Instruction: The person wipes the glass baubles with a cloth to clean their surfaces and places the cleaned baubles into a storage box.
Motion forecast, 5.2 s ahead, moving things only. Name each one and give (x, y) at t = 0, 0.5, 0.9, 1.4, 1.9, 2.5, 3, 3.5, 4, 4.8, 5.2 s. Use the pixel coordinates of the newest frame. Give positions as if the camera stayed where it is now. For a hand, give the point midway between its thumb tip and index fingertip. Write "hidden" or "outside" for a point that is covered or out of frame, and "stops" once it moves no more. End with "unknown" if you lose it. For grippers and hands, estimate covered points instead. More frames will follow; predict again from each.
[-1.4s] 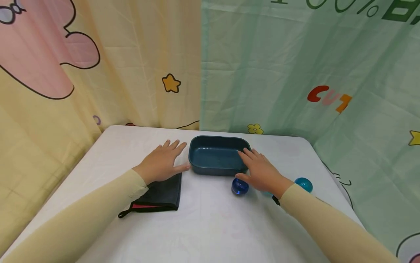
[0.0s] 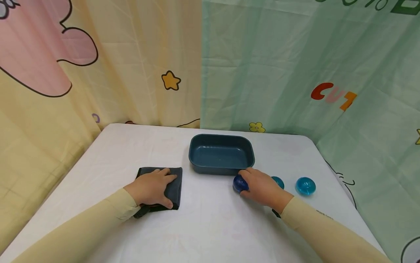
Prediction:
dark grey cloth with pink backing: (161, 188) (162, 189) (162, 189) (163, 190) (163, 192) (199, 184) (203, 184) (204, 183) (201, 185) stops
dark blue glass bauble: (241, 184) (240, 185) (240, 186) (240, 186) (238, 187) (217, 177) (218, 175) (218, 173) (213, 176) (210, 174) (210, 176)
left hand: (172, 193) (171, 195) (172, 196) (171, 199) (173, 183) (204, 177) (205, 171) (206, 172) (211, 177) (208, 176) (207, 176)
right hand: (239, 187) (238, 188) (238, 188) (238, 189) (234, 188) (212, 180) (213, 176) (214, 174) (214, 175) (212, 176) (212, 179)

